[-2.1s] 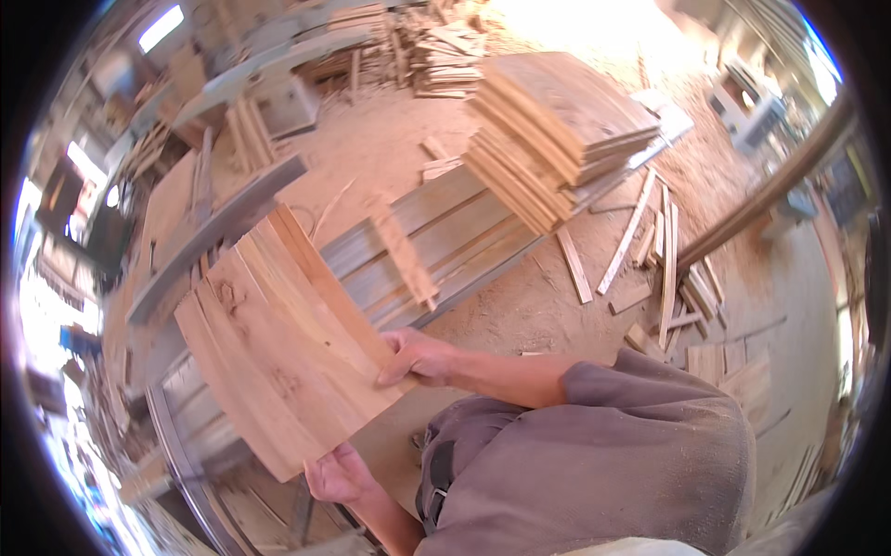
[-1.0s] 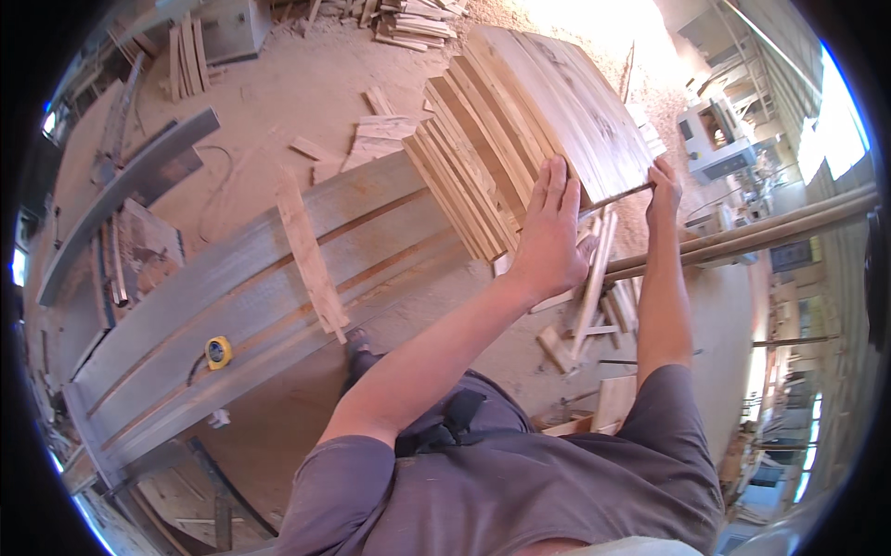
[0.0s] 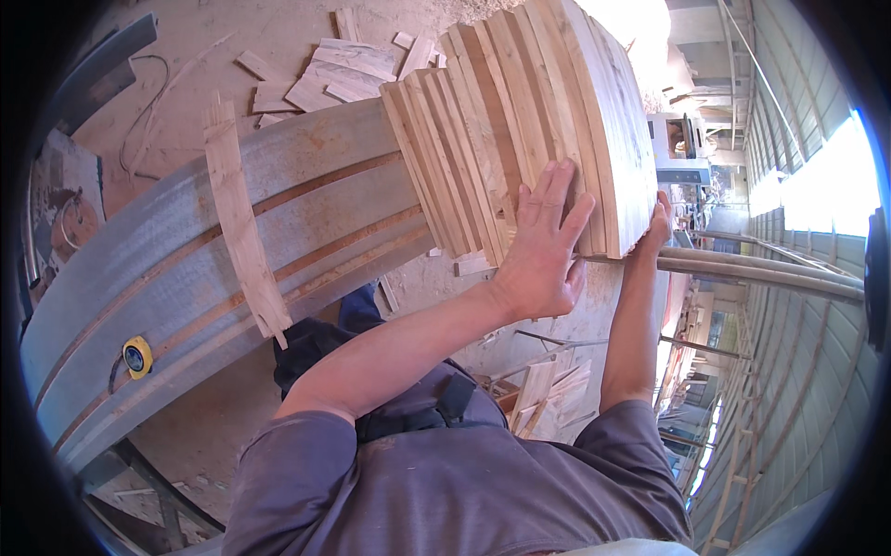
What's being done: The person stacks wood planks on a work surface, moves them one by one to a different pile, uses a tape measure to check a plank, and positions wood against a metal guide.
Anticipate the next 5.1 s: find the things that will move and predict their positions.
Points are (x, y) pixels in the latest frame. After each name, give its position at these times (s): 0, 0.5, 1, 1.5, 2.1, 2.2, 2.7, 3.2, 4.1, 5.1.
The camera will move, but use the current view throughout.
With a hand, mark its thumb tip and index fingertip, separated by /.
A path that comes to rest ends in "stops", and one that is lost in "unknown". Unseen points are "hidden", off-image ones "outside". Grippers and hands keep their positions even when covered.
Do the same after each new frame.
square-cut wooden panel: (615, 128) (616, 124) (618, 120) (615, 119) (569, 89) (585, 106) (605, 87) (605, 87) hidden hidden
left hand: (578, 262)/(594, 197) (570, 262)/(594, 202) (570, 259)/(584, 208) (570, 271)/(600, 225) (553, 258)/(593, 196) (551, 264)/(587, 204) (355, 358)/(362, 326) (509, 355)/(515, 342) (538, 404)/(538, 400) (538, 413)/(539, 398)
right hand: (659, 205)/(655, 188) (661, 206)/(657, 189) (660, 203)/(658, 188) (656, 203)/(656, 188) (642, 161)/(643, 158) (651, 183)/(650, 182) (404, 386)/(399, 385) (452, 447)/(450, 445) (492, 457)/(484, 463) (501, 464)/(494, 463)

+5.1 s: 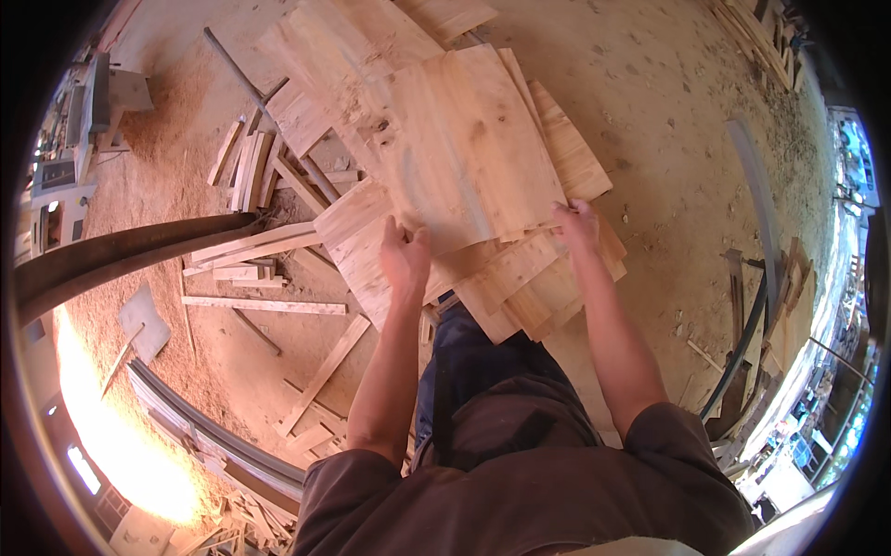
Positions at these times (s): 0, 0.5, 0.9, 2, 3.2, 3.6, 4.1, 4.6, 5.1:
bundle of rough-edged wooden panels: (466, 146) (496, 142) (393, 192) (347, 289) (363, 254) (393, 217) (391, 212) (370, 228) (378, 288)
knotty wooden panel: hidden (418, 188) (418, 188) (460, 169) (381, 186) hidden hidden hidden hidden
left hand: (426, 229)/(396, 218) (506, 256)/(484, 232) (335, 228)/(339, 221) (329, 363)/(327, 345) (366, 285)/(372, 271) (355, 279)/(370, 269) (340, 279)/(357, 265) (341, 289)/(349, 272) (326, 348)/(340, 323)
right hand: (555, 203)/(556, 205) (600, 213)/(620, 211) (417, 342)/(405, 317) (556, 195)/(568, 202) (451, 268)/(425, 248) (494, 250)/(488, 227) (492, 190)/(505, 180) (451, 246)/(475, 219) (441, 295)/(452, 285)

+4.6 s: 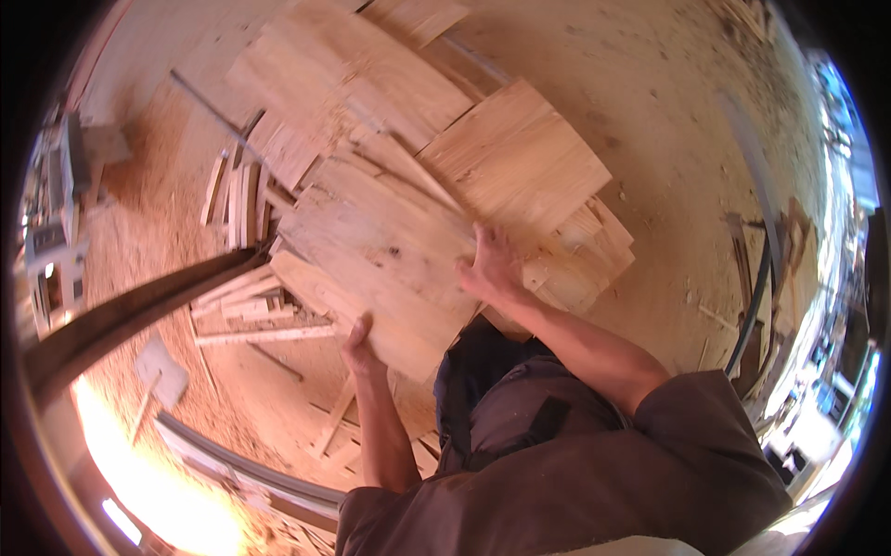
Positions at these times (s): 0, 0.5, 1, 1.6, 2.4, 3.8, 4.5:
bundle of rough-edged wooden panels: (379, 257) (394, 315) (463, 334) (681, 309) (804, 281) (796, 269) (803, 273)
left hand: (360, 320)/(364, 301) (357, 381)/(364, 353) (449, 379)/(437, 339) (640, 334)/(626, 295) (814, 241)/(805, 230) (807, 221)/(801, 202) (810, 217)/(798, 211)
right hand: (461, 262)/(480, 230) (460, 313)/(468, 299) (540, 377)/(553, 331) (685, 362)/(684, 341) (791, 308)/(783, 311) (791, 314)/(788, 304) (814, 310)/(806, 315)

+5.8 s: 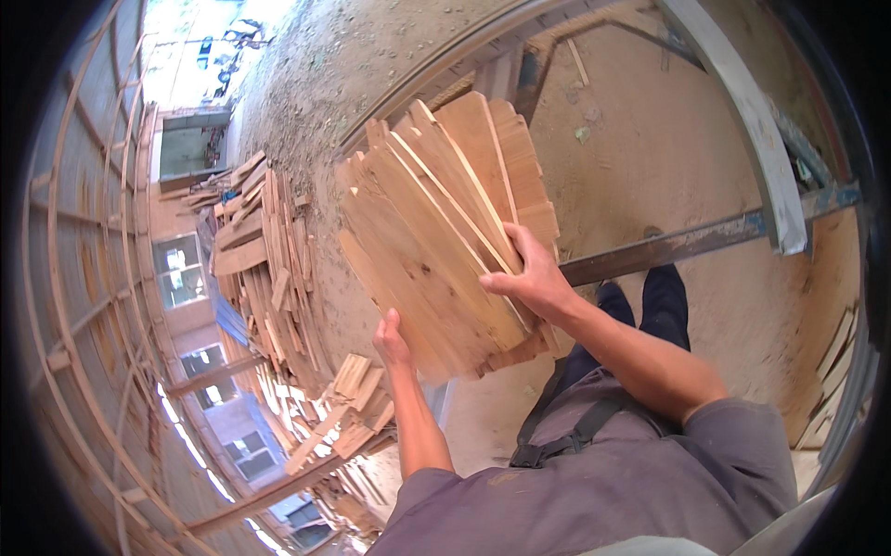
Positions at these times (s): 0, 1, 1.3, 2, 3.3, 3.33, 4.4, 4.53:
bundle of rough-edged wooden panels: (439, 250) (454, 281) (494, 313) (542, 339) (471, 246) (471, 245) (462, 245) (461, 245)
left hand: (390, 311)/(399, 307) (399, 300)/(403, 289) (438, 358)/(450, 336) (495, 401)/(505, 379) (458, 322)/(473, 298) (458, 322)/(473, 298) (435, 311)/(458, 288) (435, 311)/(456, 286)
right hand: (484, 281)/(502, 228) (533, 294)/(531, 266) (594, 300)/(585, 274) (610, 319)/(600, 286) (493, 133)/(493, 128) (496, 132)/(499, 131) (506, 172)/(507, 169) (509, 170)/(509, 167)

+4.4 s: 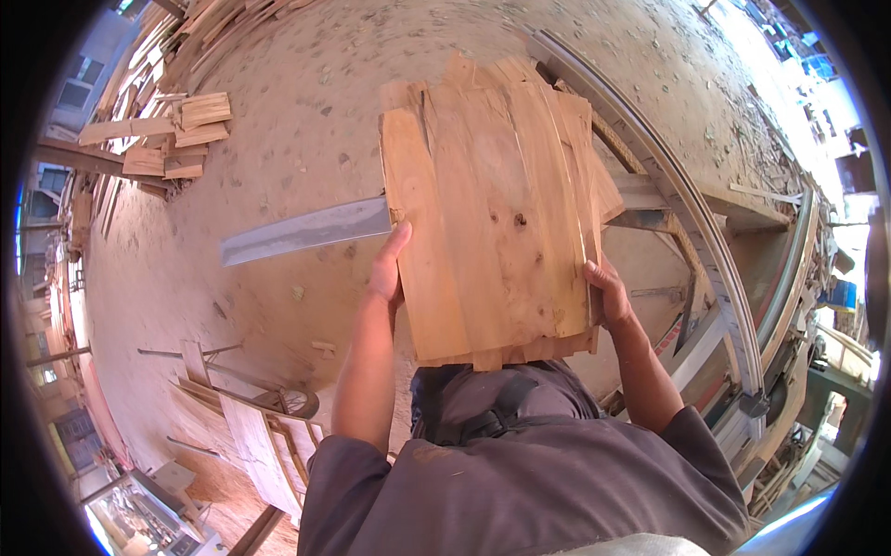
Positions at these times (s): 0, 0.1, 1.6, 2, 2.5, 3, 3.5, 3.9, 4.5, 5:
bundle of rough-edged wooden panels: (490, 222) (488, 221) (503, 216) stops
left hand: (404, 222)/(425, 221) (404, 221)/(427, 219) (427, 204)/(453, 197) (421, 202)/(454, 198) (416, 199)/(448, 194) (416, 199)/(449, 195) (423, 201)/(451, 200) stops
right hand: (589, 263)/(572, 241) (589, 261)/(573, 241) (605, 252)/(584, 245) (598, 246)/(580, 240) stops

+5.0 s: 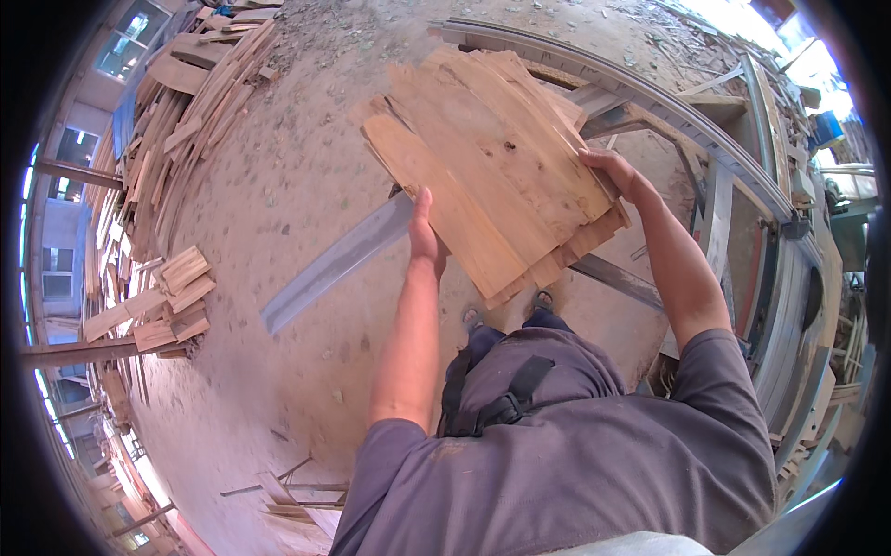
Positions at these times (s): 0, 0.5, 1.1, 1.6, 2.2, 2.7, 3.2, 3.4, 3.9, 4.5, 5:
bundle of rough-edged wooden panels: (490, 170) (497, 168) (491, 164) (486, 177) (486, 181) (485, 170) (481, 164) (480, 165) (451, 187) (474, 174) hidden
left hand: (422, 189)/(444, 185) (426, 189)/(449, 188) (351, 173)/(369, 180) (368, 94)/(388, 110) (389, 105)/(402, 111) (391, 100)/(408, 108) (395, 99)/(413, 105) (394, 100)/(412, 106) (355, 117)/(370, 122) (442, 166)/(457, 140) (525, 415)/(560, 430)
right hand: (583, 153)/(575, 159) (602, 284)/(590, 283) (553, 239)/(559, 236) (563, 246)/(568, 242) (582, 283)/(570, 261) (592, 291)/(580, 264) (595, 302)/(572, 267) (590, 289)/(572, 264) (524, 288)/(521, 272) (470, 417)/(467, 419) (330, 380)/(328, 378)

